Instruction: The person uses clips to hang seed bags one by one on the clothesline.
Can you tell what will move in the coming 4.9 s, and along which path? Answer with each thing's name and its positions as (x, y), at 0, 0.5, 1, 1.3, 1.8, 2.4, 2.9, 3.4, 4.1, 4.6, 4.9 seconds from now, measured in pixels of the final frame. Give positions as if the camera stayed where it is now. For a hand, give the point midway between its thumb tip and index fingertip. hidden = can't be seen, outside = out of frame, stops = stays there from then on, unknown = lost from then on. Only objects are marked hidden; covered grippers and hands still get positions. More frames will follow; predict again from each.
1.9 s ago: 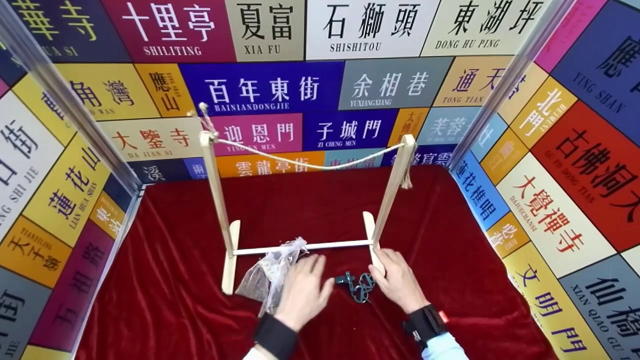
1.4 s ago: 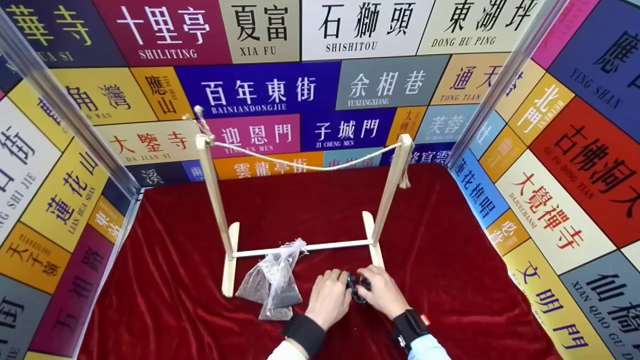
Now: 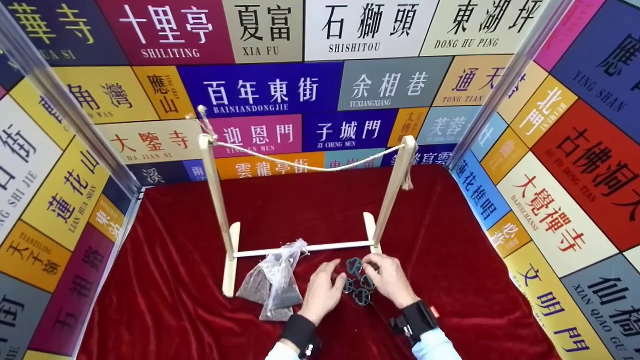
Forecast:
teal plastic clip: (354, 266) (345, 278) (342, 272) (340, 274) (346, 268) (351, 268) (353, 269) (355, 257) (369, 204) (377, 173) (379, 159)
mesh bag of dark seeds: (286, 288) (286, 288) (286, 288) (286, 288) (289, 290) (293, 292) (293, 285) (305, 270) (335, 228) (344, 210) (348, 203)
left hand: (350, 262) (346, 269) (343, 265) (343, 269) (303, 254) (293, 257) (299, 263) (310, 252) (339, 210) (348, 192) (351, 184)
right hand: (369, 260) (358, 266) (354, 264) (351, 266) (357, 259) (361, 258) (366, 259) (368, 248) (385, 200) (392, 169) (393, 155)

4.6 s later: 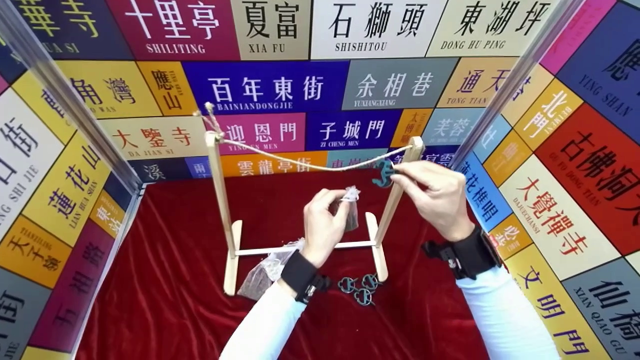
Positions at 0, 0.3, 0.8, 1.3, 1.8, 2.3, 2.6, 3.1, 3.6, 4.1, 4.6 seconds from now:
teal plastic clip: (384, 173) (386, 160) (382, 164) (378, 171) (372, 172) stops
mesh bag of dark seeds: (349, 210) (353, 203) (355, 197) (363, 194) (365, 196) (363, 194) (358, 196) stops
left hand: (354, 192) (357, 184) (358, 177) (367, 171) (368, 170) (354, 182) (336, 203) (322, 229) (324, 255) (350, 278) (354, 283)
right hand: (400, 170) (402, 155) (394, 157) (390, 162) (385, 169) (386, 172) (396, 188) (387, 229) (380, 247) (367, 268) (361, 279)

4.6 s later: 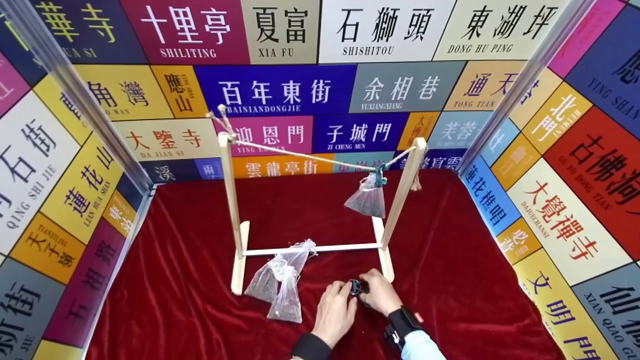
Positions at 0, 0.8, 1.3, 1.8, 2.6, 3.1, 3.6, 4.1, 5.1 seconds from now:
teal plastic clip: (355, 287) (349, 272) (340, 274) (341, 277) (343, 269) (343, 273) (343, 272) (346, 260) (363, 206)
mesh bag of brown seeds: (286, 300) (286, 300) (286, 300) (286, 300) (286, 300) (282, 297) (287, 301) (296, 299) (336, 236)
left hand: (360, 284) (343, 267) (340, 269) (344, 274) (320, 266) (297, 269) (299, 272) (306, 276) (337, 216)
right hand: (367, 280) (364, 265) (355, 265) (356, 267) (356, 261) (358, 263) (359, 263) (362, 252) (381, 202)

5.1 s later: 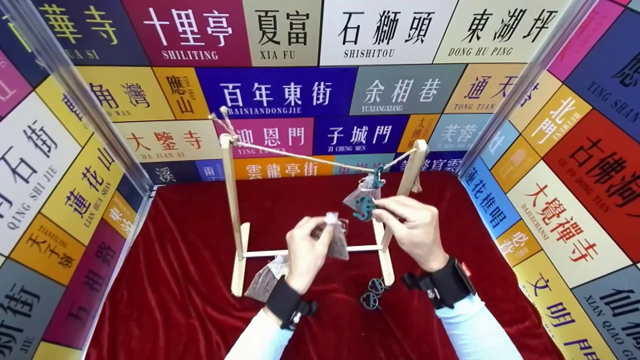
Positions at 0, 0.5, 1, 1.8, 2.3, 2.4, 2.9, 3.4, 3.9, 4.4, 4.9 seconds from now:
teal plastic clip: (364, 208) (369, 179) (363, 168) (358, 174) (353, 179) stops
mesh bag of brown seeds: (337, 238) (344, 212) (346, 205) (349, 202) (351, 205) (351, 205) (346, 204) stops
left hand: (338, 218) (347, 192) (346, 184) (350, 176) (349, 177) (348, 178) (326, 198) (309, 224) (320, 251) (338, 271) (358, 284)
right hand: (382, 204) (387, 175) (377, 159) (372, 164) (364, 172) (363, 172) (383, 183) (376, 232) (375, 251) (381, 264) (389, 279)

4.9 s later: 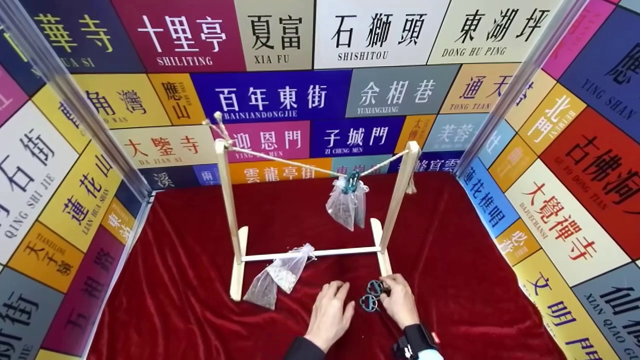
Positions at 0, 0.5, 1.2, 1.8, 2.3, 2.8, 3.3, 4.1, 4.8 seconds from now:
teal plastic clip: (375, 288) (376, 289) (373, 292) (350, 279) (337, 284) (339, 287) (341, 283) (341, 278) (341, 261)
left hand: (356, 287) (357, 289) (353, 288) (343, 272) (338, 276) (342, 279) (329, 264) (311, 247) (309, 252)
right hand: (387, 281) (388, 287) (390, 289) (369, 278) (354, 280) (353, 276) (356, 274) (355, 271) (357, 252)

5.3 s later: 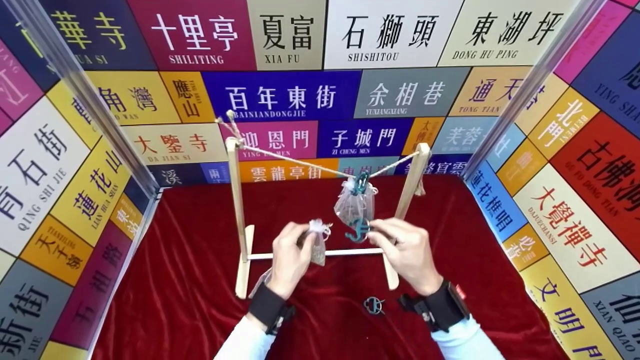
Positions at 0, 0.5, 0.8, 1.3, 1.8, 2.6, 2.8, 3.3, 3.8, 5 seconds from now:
teal plastic clip: (357, 231) (355, 192) (352, 181) (347, 174) (344, 175) (340, 182) stops
mesh bag of white seeds: (317, 244) (329, 217) (332, 210) (334, 204) (335, 204) (337, 209) (334, 208) stops
left hand: (321, 227) (331, 196) (333, 187) (335, 181) (338, 178) (334, 186) (330, 193) (323, 216) (321, 246) (358, 287)
right hand: (376, 226) (374, 188) (367, 175) (360, 166) (357, 163) (349, 175) (357, 174) (377, 214) (373, 248) (389, 292)

